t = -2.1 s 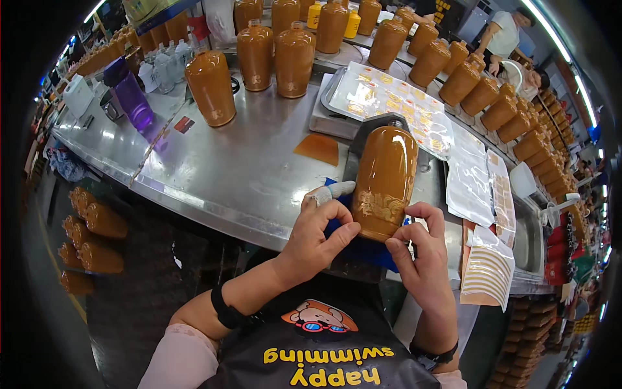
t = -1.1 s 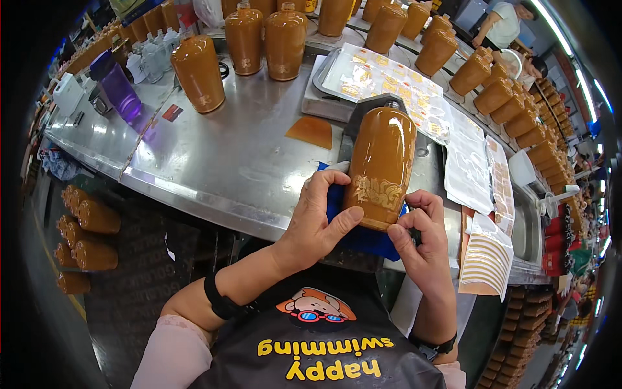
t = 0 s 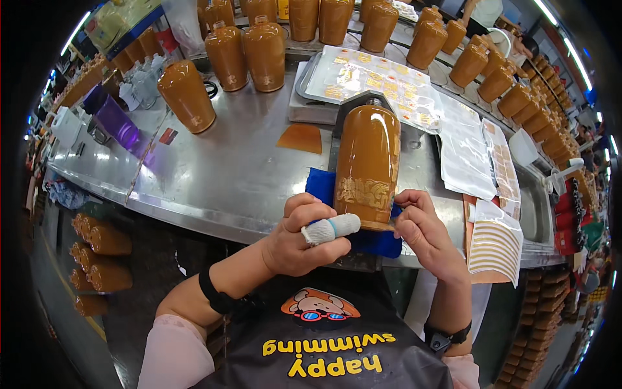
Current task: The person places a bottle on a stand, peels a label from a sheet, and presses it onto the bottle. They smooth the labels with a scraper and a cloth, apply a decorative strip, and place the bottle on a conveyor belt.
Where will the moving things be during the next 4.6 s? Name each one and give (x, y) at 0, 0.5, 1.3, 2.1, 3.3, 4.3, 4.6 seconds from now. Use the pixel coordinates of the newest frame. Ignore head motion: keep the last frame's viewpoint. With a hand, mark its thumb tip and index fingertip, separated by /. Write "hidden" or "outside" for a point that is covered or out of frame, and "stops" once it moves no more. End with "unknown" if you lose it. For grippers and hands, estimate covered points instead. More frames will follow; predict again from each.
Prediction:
left hand: (335, 246)/(343, 249) (350, 249)/(358, 250) (335, 245)/(347, 249) (349, 238)/(364, 246) (354, 239)/(368, 244) (336, 245)/(349, 246) (351, 239)/(368, 241)
right hand: (395, 232)/(399, 234) (400, 239)/(409, 237) (409, 237)/(417, 239) (407, 235)/(414, 238) (408, 228)/(405, 233) (403, 232)/(411, 237) (402, 232)/(411, 237)

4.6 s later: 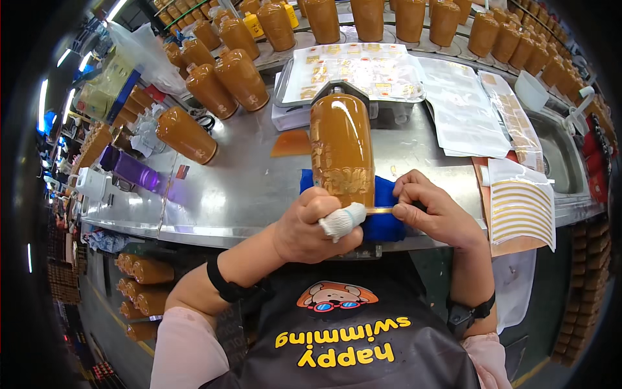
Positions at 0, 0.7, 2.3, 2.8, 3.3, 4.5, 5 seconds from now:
gold decorative strip: (375, 210) (371, 210) (377, 209) (373, 210) (348, 212) stops
left hand: (347, 229)/(358, 228) (340, 234)/(349, 235) (356, 229)/(376, 225) (347, 229)/(361, 227) (348, 222)/(339, 181) (350, 202)/(336, 166) (354, 204)/(336, 168)
right hand: (393, 213)/(408, 216) (393, 212)/(406, 215) (385, 211)/(394, 209) (386, 209)/(396, 208) (378, 221)/(391, 213) unknown

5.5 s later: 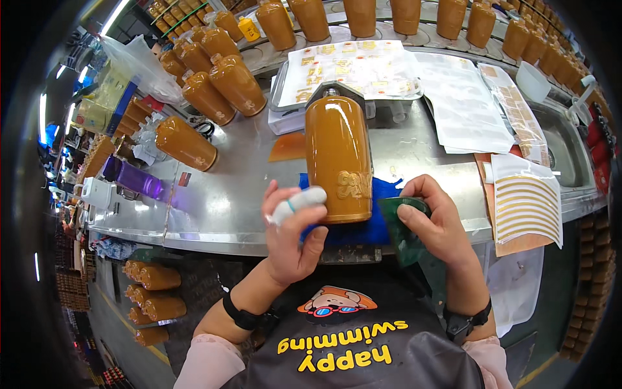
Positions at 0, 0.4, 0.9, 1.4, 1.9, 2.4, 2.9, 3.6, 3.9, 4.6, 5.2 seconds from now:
green scraper: (404, 228) (397, 229) (376, 213) (381, 216) (378, 218) (383, 218) (382, 217) (456, 190) hidden hidden hidden
gold-lettered label: hidden hidden hidden hidden hidden hidden hidden hidden hidden (521, 105) (492, 79)
left hand: (325, 226)/(317, 202) (345, 235)/(355, 233) (346, 220)/(316, 169) (358, 217)/(330, 162) (345, 226)/(307, 169) (357, 219)/(320, 158) (357, 218)/(323, 161) (362, 239)/(375, 235) (289, 209)/(290, 187) (276, 207)/(280, 199) (289, 209)/(290, 193)
right hand: (400, 210)/(402, 199) (393, 211)/(395, 202) (374, 195)/(381, 185) (377, 199)/(382, 190) (376, 199)/(381, 191) (381, 198)/(386, 190) (380, 198)/(385, 191) (457, 175)/(459, 155) (543, 122)/(538, 116) (521, 99)/(525, 103) (490, 78)/(492, 78)

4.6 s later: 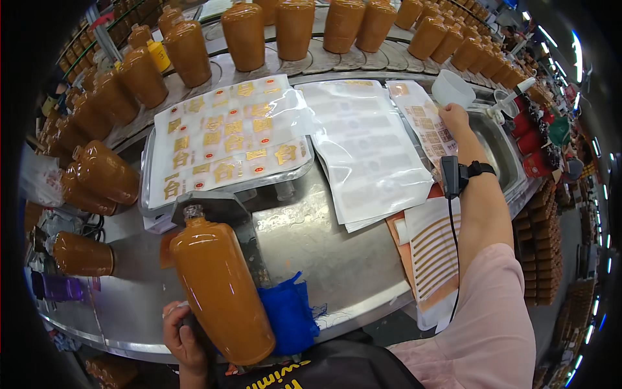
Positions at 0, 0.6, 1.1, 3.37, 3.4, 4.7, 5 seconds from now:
brown ceramic bottle: (221, 290) (221, 290) (220, 294) (230, 275) (230, 275) (230, 273) (228, 278)
gold-lettered label: (437, 115) (405, 96) (230, 291) (223, 267) stops
left hand: (186, 328)/(186, 308) (199, 327)/(193, 303) (252, 349)/(190, 282) (219, 278)/(182, 223) stops
right hand: (439, 109)/(442, 112) (403, 96)/(406, 95) (240, 271)/(235, 265) (268, 307)/(262, 291) stops

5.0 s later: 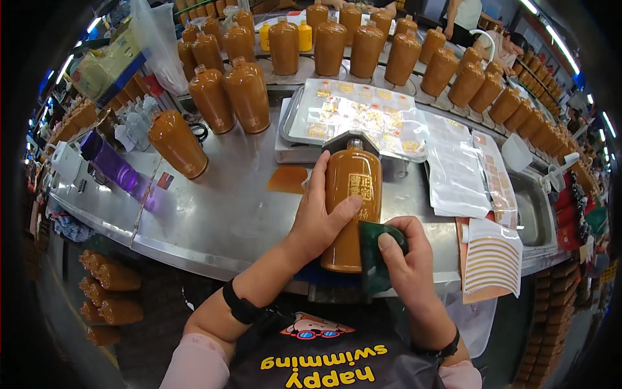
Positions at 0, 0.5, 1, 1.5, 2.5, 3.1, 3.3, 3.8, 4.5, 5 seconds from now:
brown ceramic bottle: (350, 211) (350, 214) (352, 212) (351, 210) (130, 281) (137, 275) stops
brown ceramic bottle: (329, 48) (329, 48) (329, 48) (329, 48) hidden (342, 54) (352, 47) (320, 218) (342, 198) (336, 194)
green scraper: (378, 256) (340, 247) (411, 216) (356, 243) (349, 114) (370, 147) (375, 156) (390, 184) (420, 158) (431, 149)
gold-lettered label with red seal: hidden hidden hidden hidden hidden hidden hidden (380, 139) (404, 141) (419, 126)
right hand: (385, 233)/(386, 225) (353, 244)/(348, 234) (409, 208)/(414, 205) (359, 256)/(353, 238) (348, 95)/(333, 78) (347, 30)/(352, 27) (360, 26)/(367, 25) (365, 134)/(360, 142) (409, 126)/(395, 118) (417, 123)/(420, 130)

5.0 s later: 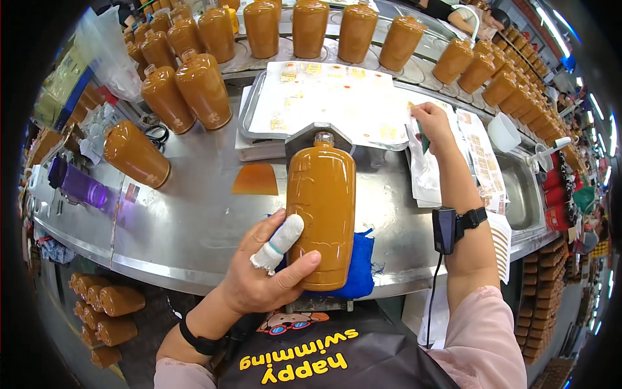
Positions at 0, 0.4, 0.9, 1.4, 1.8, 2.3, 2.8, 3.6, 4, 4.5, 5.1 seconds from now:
green scraper: (424, 138) (413, 142) (394, 151) (359, 166) (355, 161) (346, 164) (347, 164) (374, 174) (367, 216) (366, 216) (365, 211)
gold-lettered label with red seal: (410, 112) (449, 136) (394, 214) (341, 203) (334, 207) (330, 210) (331, 208) (330, 203) stops
left hand: (299, 272)/(318, 251) (314, 283)/(315, 225) (323, 285)/(293, 205) (348, 220)/(290, 156) (331, 225)/(293, 160) (330, 233)/(294, 165) (324, 226)/(296, 165) (319, 223)/(292, 164) (318, 219)/(293, 162) (325, 226)/(291, 162) (318, 168)/(305, 147)
right hand: (409, 109)/(411, 117) (460, 137)/(464, 137) (441, 178)/(445, 173) (344, 175)/(350, 167) (328, 173)/(346, 163) (322, 174)/(337, 163) (321, 171)/(339, 161) (367, 174)/(365, 152) (349, 225)/(358, 170) (348, 227)/(359, 171) (339, 223)/(357, 168)

